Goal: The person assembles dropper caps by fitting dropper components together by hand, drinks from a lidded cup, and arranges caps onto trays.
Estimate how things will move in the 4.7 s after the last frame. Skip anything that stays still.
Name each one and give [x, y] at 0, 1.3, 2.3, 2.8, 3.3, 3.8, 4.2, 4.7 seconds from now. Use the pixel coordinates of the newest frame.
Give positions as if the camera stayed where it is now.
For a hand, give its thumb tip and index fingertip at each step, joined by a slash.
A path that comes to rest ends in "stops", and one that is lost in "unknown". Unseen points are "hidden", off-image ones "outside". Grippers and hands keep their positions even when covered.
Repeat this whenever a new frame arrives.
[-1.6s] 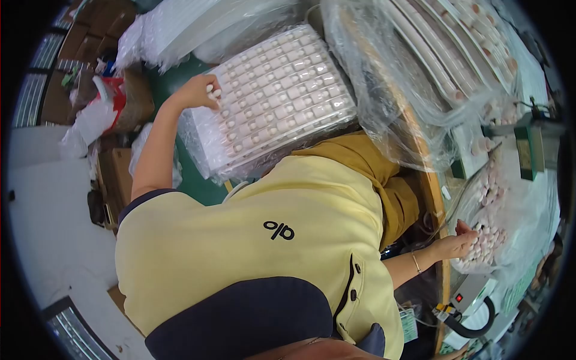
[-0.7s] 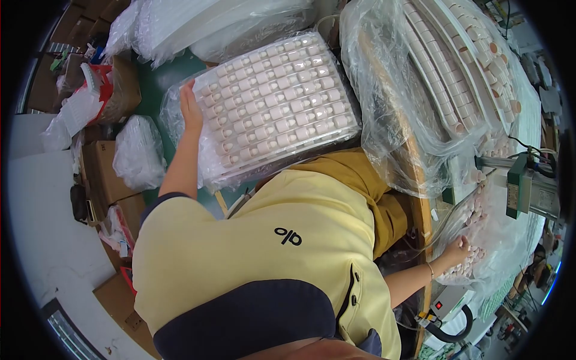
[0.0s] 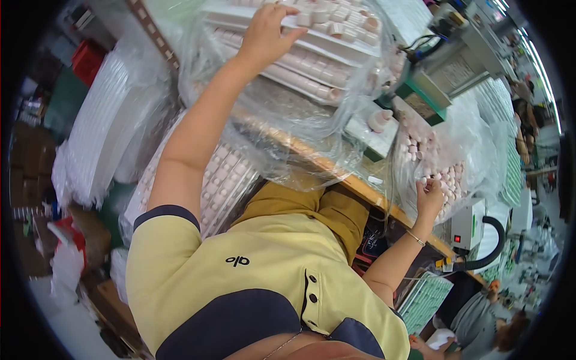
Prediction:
assembled pink dropper cap: [381, 119] [381, 119] [326, 63] [319, 59] [312, 55] [311, 198] hidden hidden
pink cap collar: [290, 20] [381, 151] [383, 119] stops
white dropper bulb with pink base: [428, 186] [396, 162] [389, 114] stops
pink cap collar: hidden hidden [319, 21] [311, 19] [333, 161] [337, 204] [328, 207] [380, 167]
white dropper bulb with pink base: hidden hidden hidden hidden [410, 173] [417, 183] [413, 192] [392, 172]
left hand: [304, 30]/[296, 16] [384, 151]/[390, 144] [341, 61]/[345, 57] [315, 26]/[300, 15] [328, 68]/[327, 60] [322, 210]/[330, 192] [323, 212]/[330, 202] [376, 172]/[383, 158]
right hand: [419, 183]/[427, 182] [388, 163]/[393, 156] [404, 133]/[415, 127] [404, 167]/[410, 157] [409, 179]/[415, 172] [412, 180]/[417, 181] [409, 185]/[413, 184] [389, 171]/[388, 163]

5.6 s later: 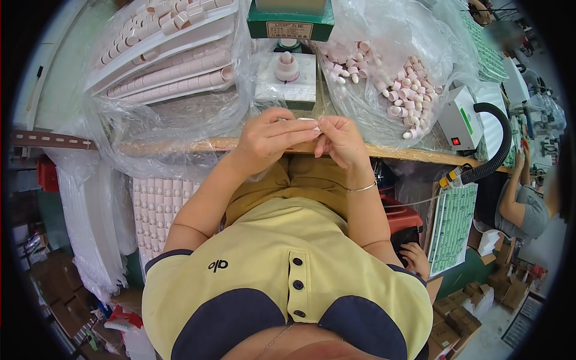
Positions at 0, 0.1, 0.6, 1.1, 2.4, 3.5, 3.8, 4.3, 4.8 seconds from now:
assembled pink dropper cap: hidden [281, 133] [238, 75] hidden [273, 113] [271, 112] [273, 113] [271, 112] [270, 65]
pink cap collar: [286, 66] [286, 66] [245, 58] hidden [270, 99] [280, 108] [283, 111] [282, 112] [294, 117]
white dropper bulb with pink base: [286, 58] [286, 58] hidden hidden [266, 92] [278, 102] [282, 105] [282, 106] [295, 110]
pink cap collar: [306, 121] [313, 117] [293, 62] [286, 65] [286, 65] [286, 65] [286, 65] [286, 65] [286, 61]
white dropper bulb with pink base: [300, 77] [298, 73] [287, 54] [287, 56] [287, 56] [287, 56] [287, 56] [287, 56] [302, 80]
pink cap collar: hidden hidden hidden [166, 28] [294, 96] [302, 108] [301, 109] [299, 110] [324, 68]
white dropper bulb with pink base: hidden hidden hidden [357, 76] [313, 98] [317, 108] [318, 111] [320, 114] [334, 71]
left hand: [300, 138]/[312, 132] [304, 127]/[311, 111] [233, 51]/[238, 46] [165, 36]/[158, 15] [286, 86]/[291, 98] [301, 120]/[296, 101] [304, 121]/[293, 106] [302, 118]/[295, 109] [291, 72]/[274, 42]
right hand: [318, 118]/[312, 129] [325, 113]/[318, 116] [284, 68]/[290, 52] [356, 75]/[360, 66] [306, 106]/[309, 92] [316, 107]/[307, 113] [316, 106]/[306, 109] [310, 117]/[310, 107] [316, 71]/[322, 60]

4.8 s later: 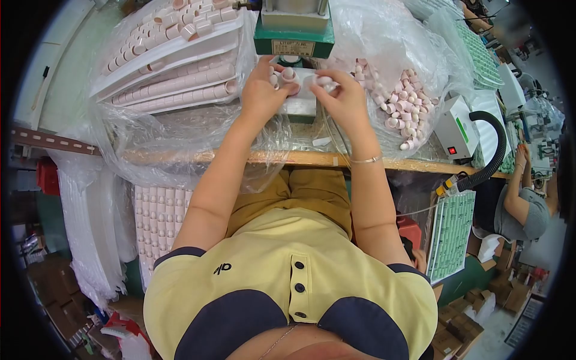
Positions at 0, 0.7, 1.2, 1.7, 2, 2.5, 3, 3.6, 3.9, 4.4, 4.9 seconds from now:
assembled pink dropper cap: [273, 79] [302, 136] [389, 162] [424, 203] [417, 202] [159, 285] [195, 299] hidden hidden hidden hidden
pink cap collar: [297, 131] [311, 138] [395, 170] [425, 210] [421, 206] hidden hidden hidden hidden hidden hidden
white dropper bulb with pink base: [297, 124] [313, 130] [399, 164] [427, 207] [423, 202] hidden hidden hidden hidden hidden hidden
pink cap collar: [288, 76] [322, 141] [397, 179] [423, 217] [424, 211] hidden hidden hidden hidden hidden hidden
white dropper bulb with pink base: [303, 95] [324, 132] [403, 174] [428, 215] [427, 208] hidden hidden hidden hidden hidden hidden
pink cap collar: [324, 83] [288, 81] stops
white dropper bulb with pink base: [334, 85] [307, 77] [288, 73] stops
pink cap collar: hidden hidden hidden hidden hidden hidden hidden hidden hidden [183, 34] [220, 67]
white dropper bulb with pink base: hidden hidden hidden hidden hidden hidden hidden hidden [387, 125] [397, 126] [387, 112]
left hand: [292, 86]/[276, 57] [324, 154]/[318, 98] [400, 183]/[408, 160] [423, 220]/[432, 197] [419, 212]/[430, 184] [172, 290]/[157, 280] [205, 305]/[192, 297] [189, 299]/[182, 297] [177, 286]/[169, 281] [177, 43]/[189, 25] [221, 77]/[226, 59]
right hand: [317, 86]/[322, 75] [322, 134]/[321, 132] [410, 168]/[404, 171] [431, 216]/[427, 213] [425, 205]/[419, 191] [392, 150]/[380, 157] [379, 133]/[370, 138] [389, 124]/[397, 117] [386, 128]/[394, 120] [395, 129]/[401, 119] [381, 116]/[388, 109]

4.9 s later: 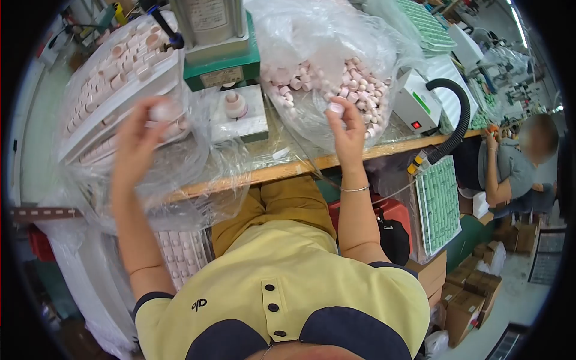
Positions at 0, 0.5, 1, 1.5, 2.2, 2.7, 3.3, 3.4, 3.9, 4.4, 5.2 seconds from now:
pink cap collar: [234, 103] [234, 103] [234, 103] [234, 103] [233, 97] hidden hidden hidden [220, 154] [227, 140] [199, 119]
white dropper bulb with pink base: [231, 96] [231, 96] [231, 96] [231, 96] hidden hidden hidden hidden hidden [223, 137] [129, 139]
pink cap collar: [163, 112] [254, 129] [246, 142] [253, 143] [252, 102] [234, 104] [234, 104] [234, 104] [234, 104] [234, 104] hidden
white dropper bulb with pink base: [336, 109] [272, 128] [258, 141] [270, 142] [264, 101] [231, 97] [231, 97] [231, 97] [231, 97] [231, 97] [132, 115]
pink cap collar: hidden hidden hidden hidden hidden hidden [143, 74] [140, 72] [231, 125] [248, 127] [235, 99]
white dropper bulb with pink base: hidden hidden hidden hidden hidden hidden [367, 131] [364, 131] [297, 116] [266, 123] [233, 93]
left hand: [166, 122]/[166, 103] [245, 127]/[253, 125] [238, 137]/[246, 143] [246, 152]/[247, 133] [235, 91]/[225, 82] [160, 104]/[168, 97] [149, 81]/[140, 71] [148, 79]/[140, 68] [231, 127]/[231, 117] [248, 136]/[244, 123] [200, 94]/[203, 90]
right hand: [331, 114]/[337, 106] [265, 137]/[265, 119] [258, 149]/[254, 133] [260, 151]/[262, 135] [256, 109]/[257, 93] [279, 110]/[294, 82] [362, 141]/[368, 130] [361, 142]/[365, 132] [291, 123]/[292, 109] [259, 128]/[259, 119] [231, 104]/[233, 91]

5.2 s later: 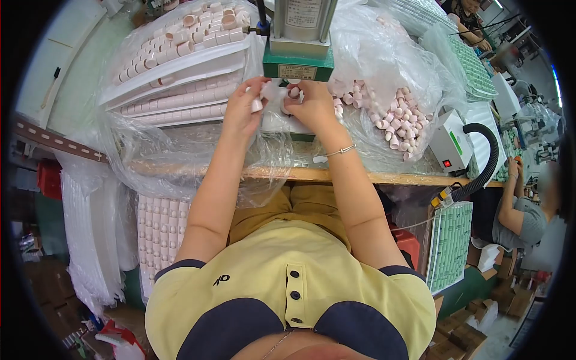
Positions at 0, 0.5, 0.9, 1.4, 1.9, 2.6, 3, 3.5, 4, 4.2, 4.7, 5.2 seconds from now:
pink cap collar: [256, 105] [138, 92] [177, 109] [238, 138] [287, 143] [291, 142] [294, 143] [294, 144] [249, 109] [262, 125] [389, 208] [421, 214]
white dropper bulb with pink base: [185, 102] [137, 93] [176, 109] [236, 137] [286, 142] [290, 140] [293, 141] [294, 143] [247, 109] [260, 123] [388, 207] [420, 213]
pink cap collar: hidden hidden hidden [247, 129] [295, 137] hidden hidden [299, 137] [250, 100] [268, 116] [370, 179] [420, 216]
white dropper bulb with pink base: [196, 81] [136, 82] [180, 98] [247, 126] [297, 134] [302, 135] [301, 134] [300, 133] [250, 98] [267, 113] [374, 176] [424, 213]
pink cap collar: [293, 97] [291, 101] [291, 101] [291, 101] [291, 101] [291, 101] [291, 101] [291, 101] [260, 99] [278, 119] [393, 211] [421, 222]
white dropper bulb with pink base: [294, 91] [291, 93] [291, 93] [291, 93] [291, 93] [291, 93] [291, 93] [291, 93] [279, 105] [273, 110] [375, 178] [426, 220]
pink cap collar: hidden hidden [151, 60] [259, 125] [304, 136] [310, 138] [315, 143] [317, 137] [291, 99] stops
white dropper bulb with pink base: hidden hidden hidden [350, 154] [362, 145] [329, 141] [336, 150] [333, 141] [291, 91] stops
left hand: [264, 82]/[267, 80] [155, 83]/[146, 68] [158, 65]/[149, 56] [260, 134]/[259, 114] [306, 140]/[308, 126] [309, 137]/[308, 133] [310, 140]/[312, 138] [319, 148]/[314, 130] [274, 111]/[255, 82] [286, 129]/[268, 93] [391, 220]/[405, 190] [421, 229]/[428, 215]
right hand: [290, 100]/[294, 89] [390, 142]/[400, 135] [382, 143]/[394, 151] [378, 146]/[386, 143] [357, 148]/[364, 142] [320, 149]/[326, 137] [331, 154]/[336, 144] [324, 140]/[325, 136] [290, 100]/[293, 89] [294, 111]/[305, 94] [393, 199]/[391, 200] [436, 214]/[429, 216]

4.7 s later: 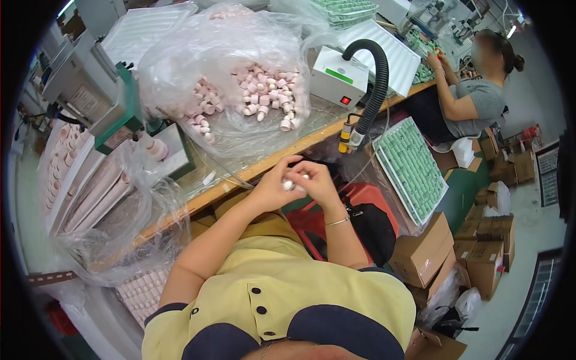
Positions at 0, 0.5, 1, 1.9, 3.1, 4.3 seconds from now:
pink cap collar: [288, 185] [339, 167] [311, 176] outside hidden hidden
white dropper bulb with pink base: [287, 185] [338, 166] [309, 176] outside hidden hidden
pink cap collar: [250, 171] [345, 167] [318, 171] outside hidden hidden
white dropper bulb with pink base: [248, 167] [343, 163] [315, 168] outside hidden hidden
pink cap collar: [302, 183] [350, 172] [326, 172] outside hidden hidden
white dropper bulb with pink base: [256, 168] [353, 167] [329, 167] hidden hidden hidden
white dropper bulb with pink base: hidden hidden hidden hidden [243, 138] [174, 173]
left hand: [302, 194]/[299, 157] [351, 180]/[352, 161] [326, 177]/[325, 162] outside [118, 320]/[112, 319] [158, 176]/[170, 168]
right hand: [290, 174]/[290, 175] [360, 155]/[352, 162] [330, 155]/[324, 159] [188, 189]/[192, 190] [244, 143]/[240, 129] [174, 184]/[166, 171]

